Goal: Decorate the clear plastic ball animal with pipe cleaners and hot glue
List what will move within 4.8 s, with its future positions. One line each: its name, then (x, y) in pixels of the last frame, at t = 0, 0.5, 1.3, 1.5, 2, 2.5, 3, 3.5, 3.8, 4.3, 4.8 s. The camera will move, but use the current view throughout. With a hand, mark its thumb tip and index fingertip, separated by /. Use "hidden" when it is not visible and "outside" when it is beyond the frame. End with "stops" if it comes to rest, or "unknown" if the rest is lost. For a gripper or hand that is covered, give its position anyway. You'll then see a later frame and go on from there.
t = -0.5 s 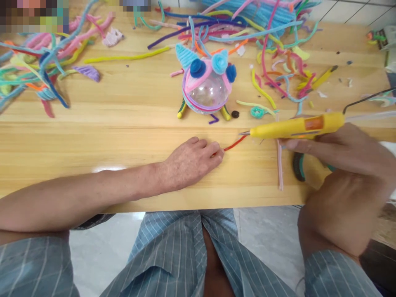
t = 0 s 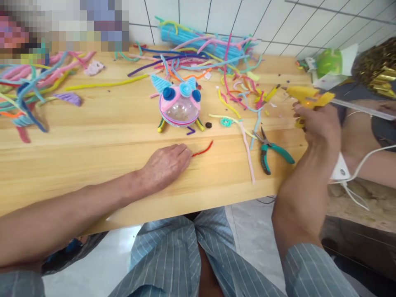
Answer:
yellow hot glue gun: (308, 97) (304, 102) (299, 110) stops
short red pipe cleaner: (204, 151) (204, 143) (189, 119) (185, 116) (187, 111) (185, 108) stops
left hand: (186, 155)/(184, 161) (184, 151)/(186, 155) (174, 120)/(171, 126) (174, 115)/(171, 122) (176, 113)/(171, 115) (171, 103)/(161, 110) (173, 112)/(157, 92) (192, 120)/(176, 89) (185, 113)/(175, 93) (177, 103)/(177, 93) (172, 109)/(175, 94)

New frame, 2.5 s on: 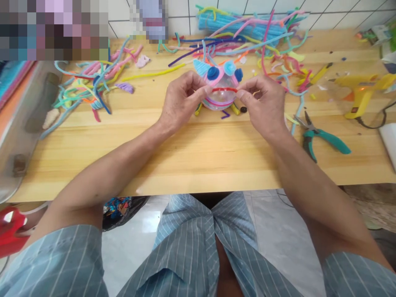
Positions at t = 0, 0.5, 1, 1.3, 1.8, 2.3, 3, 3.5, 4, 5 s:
left hand: (214, 83)/(202, 92) (212, 95)/(196, 77) (231, 102)/(215, 72) (225, 93)/(214, 76) (217, 85)/(215, 77) (213, 91)/(214, 78) (208, 90)/(212, 77) (214, 92)/(214, 79) (213, 97)/(213, 80) (217, 98)/(220, 78)
right hand: (231, 87)/(233, 92) (240, 90)/(238, 93) (245, 91)/(242, 96) (244, 93)/(239, 96) (243, 97)/(238, 94) (243, 94)/(238, 95) (239, 91)/(238, 96) (241, 94)/(241, 97) (241, 94)/(240, 97) (241, 89)/(243, 86)

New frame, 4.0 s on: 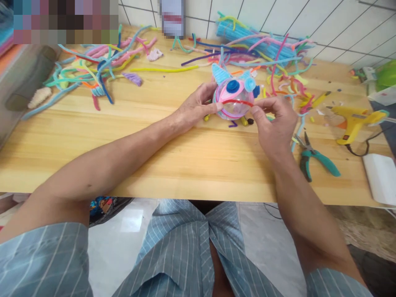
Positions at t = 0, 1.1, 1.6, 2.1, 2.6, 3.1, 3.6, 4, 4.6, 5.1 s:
short red pipe cleaner: (237, 101) (239, 95) (243, 83) (238, 66) (238, 74) (239, 76) (242, 86) (243, 91) stops
clear plastic ball animal: (235, 97) (237, 98) (240, 86) (231, 86) (232, 92) (232, 94) (238, 93) (238, 95) stops
left hand: (228, 106)/(227, 88) (230, 107)/(235, 88) (230, 90)/(236, 79) (215, 66)/(225, 78) (219, 75)/(226, 87) (218, 74)/(223, 89) (229, 90)/(227, 83) (230, 95)/(232, 78) (228, 96)/(230, 81) (228, 94)/(231, 82)
right hand: (253, 107)/(251, 110) (251, 102)/(255, 100) (254, 94)/(261, 90) (248, 80)/(251, 79) (250, 93)/(249, 86) (247, 92)/(250, 87) (258, 92)/(256, 95) (262, 99)/(260, 96) (261, 100)/(259, 98) (247, 101)/(253, 102)

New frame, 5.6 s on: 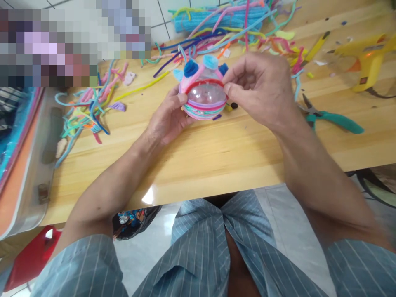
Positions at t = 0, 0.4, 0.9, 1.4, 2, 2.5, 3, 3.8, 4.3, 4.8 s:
short red pipe cleaner: (205, 82) (204, 85) (205, 89) (206, 92) (207, 94) (206, 95) (206, 94) (206, 92) (207, 95) (207, 98)
left hand: (188, 87)/(193, 76) (190, 94)/(192, 74) (192, 100)/(197, 76) (193, 101)/(198, 75) (195, 101)/(197, 79) (196, 103)/(195, 79) (193, 100)/(192, 74) (193, 103)/(196, 77) (194, 119)/(204, 71) (197, 105)/(205, 78)
right hand: (216, 91)/(223, 89) (212, 87)/(223, 90) (220, 93)/(228, 96) (226, 95)/(229, 96) (215, 90)/(226, 94) (214, 90)/(229, 96) (218, 87)/(226, 84) (212, 81)/(211, 82) (215, 83)/(217, 80) (209, 90)/(215, 76)

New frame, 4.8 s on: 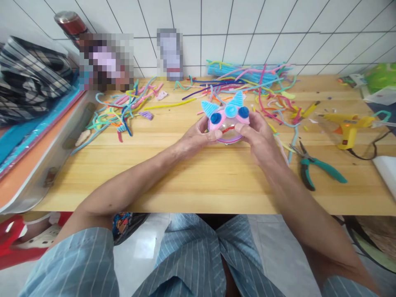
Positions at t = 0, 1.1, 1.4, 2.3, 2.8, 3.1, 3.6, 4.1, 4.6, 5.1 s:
left hand: (224, 134)/(229, 114) (225, 129)/(227, 115) (225, 130)/(226, 117) (225, 131)/(223, 111) (224, 134)/(220, 111) (224, 136)/(216, 114) (226, 134)/(216, 111) (227, 132)/(219, 109) (229, 134)/(220, 111) (227, 134)/(218, 114)

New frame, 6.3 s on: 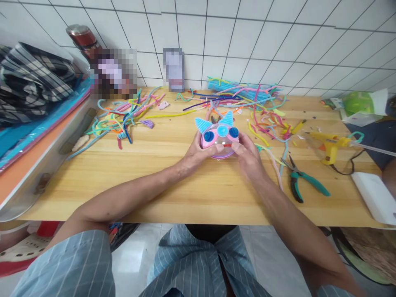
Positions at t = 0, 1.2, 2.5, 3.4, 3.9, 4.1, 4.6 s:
short red pipe cleaner: (226, 146) (227, 145) (212, 155) (219, 153) stops
clear plastic ball animal: (220, 139) (220, 139) (214, 149) (210, 153) stops
left hand: (227, 147)/(218, 120) (224, 146)/(219, 122) (199, 154)/(190, 135) (216, 163)/(216, 142) (216, 162)/(215, 142) (214, 163)/(215, 142) (219, 163)/(214, 144)
right hand: (229, 142)/(227, 133) (233, 139)/(229, 130) (217, 148)/(218, 138) (225, 152)/(221, 152) stops

